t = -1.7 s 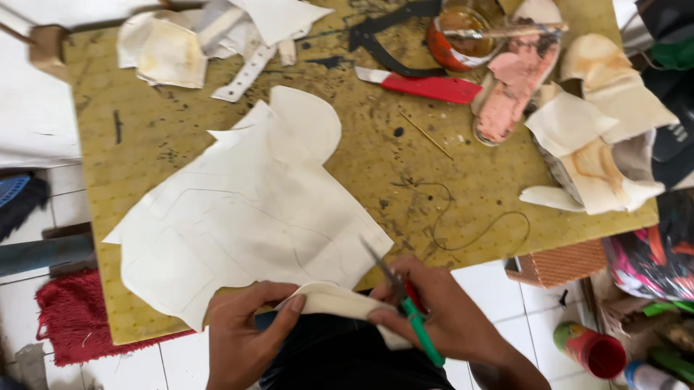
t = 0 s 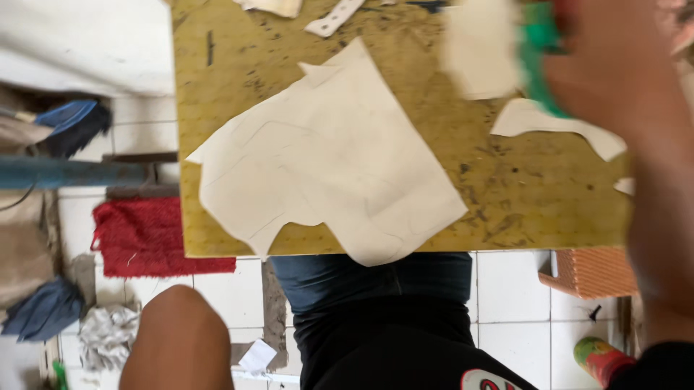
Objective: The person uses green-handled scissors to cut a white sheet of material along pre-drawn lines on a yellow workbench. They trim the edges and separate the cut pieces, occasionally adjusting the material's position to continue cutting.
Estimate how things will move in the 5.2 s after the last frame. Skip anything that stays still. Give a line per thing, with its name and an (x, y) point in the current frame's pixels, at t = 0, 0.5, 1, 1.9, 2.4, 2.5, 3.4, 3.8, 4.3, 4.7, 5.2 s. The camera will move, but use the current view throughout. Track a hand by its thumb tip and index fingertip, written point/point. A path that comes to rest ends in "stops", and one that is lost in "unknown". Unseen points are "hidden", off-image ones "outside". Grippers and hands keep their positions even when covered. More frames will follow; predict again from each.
green and red handled scissors: (542, 43) (591, 203) (431, 166) (456, 311) (431, 315) (429, 314) (426, 312) (443, 321) (420, 308) (416, 300) (414, 294)
large white sheet with drawn outlines: (325, 163) (325, 163) (325, 163) (308, 174) (306, 178) (307, 179) (307, 187) (306, 187) (310, 192) (317, 202) (320, 207)
wide rounded white cutout panel: (483, 49) (525, 71) stops
right hand: (560, 46)/(540, 23) (520, 219)/(530, 186) (406, 198)/(437, 162) (454, 330)/(434, 307) (433, 337)/(416, 327) (434, 341)/(417, 331) (425, 337)/(415, 328) (455, 343)/(433, 321) (415, 328)/(411, 327) (413, 326)/(424, 333) (413, 316)/(424, 328)

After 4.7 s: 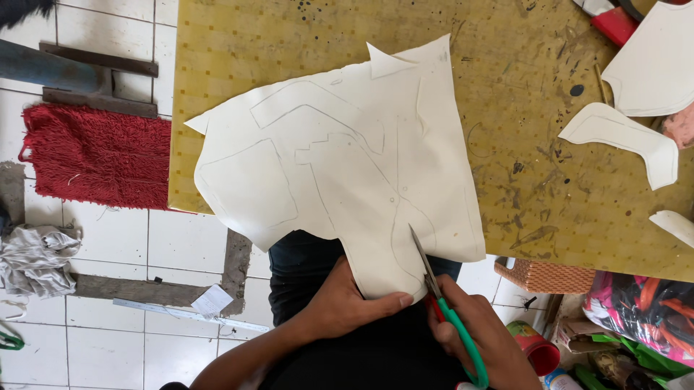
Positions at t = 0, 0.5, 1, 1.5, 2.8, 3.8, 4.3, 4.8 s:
green and red handled scissors: (438, 298) (437, 292) (438, 286) (438, 284) (428, 280) stops
large white sheet with drawn outlines: (345, 168) (351, 176) (353, 179) (354, 184) (359, 191) (369, 193) (376, 198) (375, 198)
left hand: (411, 305)/(409, 268) (415, 312)/(417, 283) (416, 314)/(419, 285) (413, 320)/(413, 284) (410, 333)/(412, 300) (386, 282)/(375, 302) (393, 299)/(379, 306) (393, 300)/(373, 308)
right hand: (439, 329)/(435, 330) (443, 320)/(436, 325) (443, 319)/(433, 314) (444, 313)/(438, 317) (428, 307)/(413, 302) (440, 296)/(404, 295) (449, 297)/(392, 269) (444, 299)/(387, 272)

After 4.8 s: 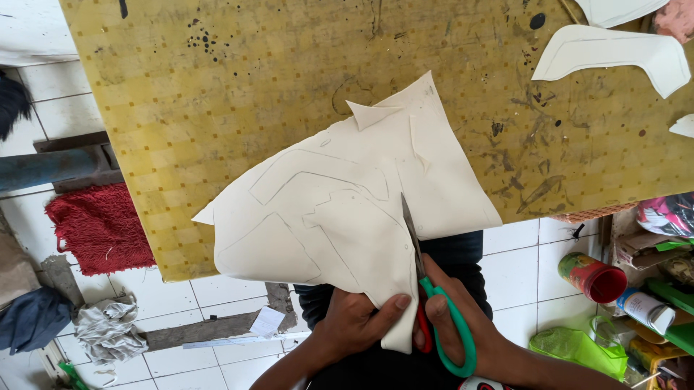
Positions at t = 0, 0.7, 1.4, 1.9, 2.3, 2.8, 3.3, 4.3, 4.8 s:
green and red handled scissors: (424, 280) (427, 276) (434, 267) (438, 261) (438, 251) (437, 228) (440, 181) outside outside
large white sheet with drawn outlines: (352, 209) (354, 212) (357, 215) (358, 217) (358, 216) (355, 212) (343, 184) (291, 152) (276, 166)
oblong white panel with traced outline: hidden hidden hidden hidden hidden hidden hidden (457, 154) (549, 103)
left hand: (404, 304)/(389, 313) (405, 310)/(392, 316) (409, 315)/(391, 320) (411, 317)/(395, 317) (412, 317)/(400, 309) (414, 315)/(404, 301) (410, 298)/(373, 316) (295, 236)/(279, 258) (553, 353)/(526, 232)
right hand: (437, 309)/(387, 281) (436, 305)/(406, 299) (439, 294)/(404, 277) (438, 284)/(418, 284) (440, 275)/(432, 288) (443, 251)/(447, 270) (452, 203)/(441, 231) (468, 42)/outside outside

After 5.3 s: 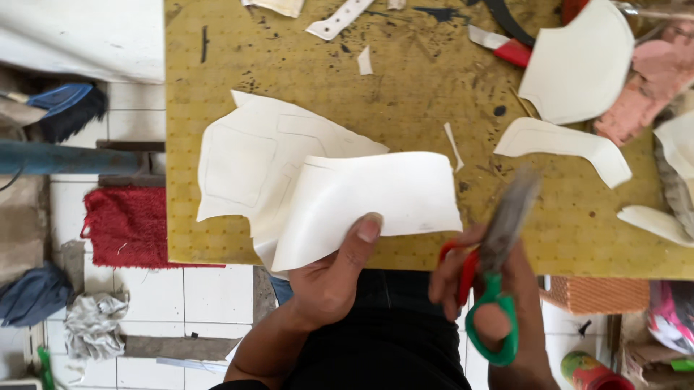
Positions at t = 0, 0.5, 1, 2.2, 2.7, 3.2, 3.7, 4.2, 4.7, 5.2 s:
green and red handled scissors: (488, 276) (418, 299) (418, 293) (419, 295) (417, 294) (415, 299) (417, 296) (417, 299) (417, 299) (423, 303)
oblong white panel with traced outline: (363, 200) (340, 201) (352, 207) (357, 221) (385, 234) (376, 225) (373, 239) (371, 246) (344, 246) (327, 245)
left hand: (378, 231)/(371, 203) (375, 229)/(359, 172) (378, 236)/(361, 179) (377, 241)/(321, 184) (400, 246)/(329, 185) (389, 246)/(330, 181) (379, 256)/(325, 210) (403, 262)/(392, 322) (367, 254)/(290, 208) (360, 267)/(287, 189)
right hand: (494, 324)/(469, 252) (419, 351)/(395, 292) (416, 340)/(400, 291) (418, 337)/(403, 293) (419, 339)/(399, 297) (418, 343)/(388, 260) (425, 339)/(407, 315) (427, 345)/(399, 309) (421, 344)/(381, 267) (429, 347)/(398, 306)

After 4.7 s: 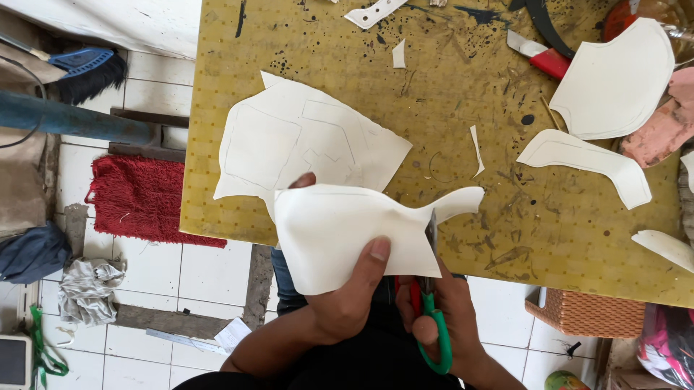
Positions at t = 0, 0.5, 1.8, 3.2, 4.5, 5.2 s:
green and red handled scissors: (426, 292) (432, 297) (442, 307) (444, 312) (451, 311) (466, 297)
oblong white panel with traced outline: (358, 233) (343, 230) (330, 220) (338, 218) (369, 236) (379, 244)
left hand: (380, 243)/(308, 190) (374, 254)/(308, 170) (369, 263)/(337, 147) (370, 268)/(388, 155) (395, 301)/(430, 194) (404, 307)/(443, 197)
right hand: (431, 335)/(390, 259) (438, 338)/(403, 299) (450, 348)/(416, 292) (454, 356)/(422, 303) (456, 352)/(436, 299) (464, 342)/(447, 280)

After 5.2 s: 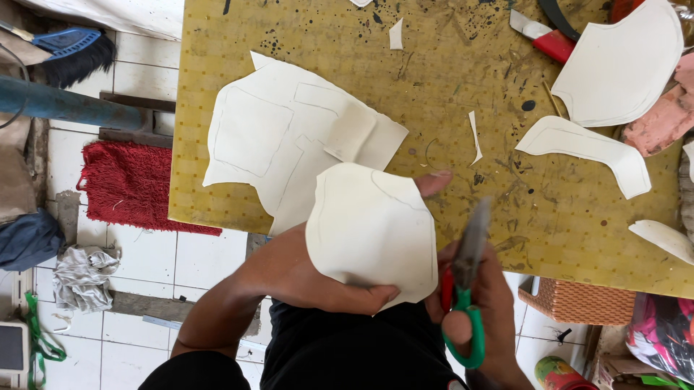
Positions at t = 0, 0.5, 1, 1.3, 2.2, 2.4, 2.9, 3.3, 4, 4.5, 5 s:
green and red handled scissors: (461, 287) (462, 281) (430, 305) (427, 303) (427, 303) (431, 303) (436, 307) (438, 307) (441, 309) stops
oblong white panel with traced outline: (372, 233) (375, 217) (353, 182) (347, 173) (339, 174) (348, 161) (372, 174) (375, 183) (389, 194) (393, 201) (395, 206)
left hand: (397, 298)/(440, 185) (390, 247)/(392, 200) (368, 219)/(373, 205) (361, 196)/(371, 183) (371, 205)/(268, 79) (375, 229)/(392, 185) (392, 247)/(407, 193) (395, 242)/(410, 196) (411, 255)/(420, 204) (412, 244)/(422, 214) (419, 249)/(422, 207)
right hand: (458, 334)/(442, 270) (428, 316)/(445, 252) (442, 359)/(395, 294) (435, 356)/(398, 291) (433, 352)/(404, 305) (436, 354)/(407, 307) (444, 357)/(414, 311) (448, 361)/(411, 309) (448, 358)/(434, 329) (448, 354)/(419, 308) (447, 353)/(423, 314)

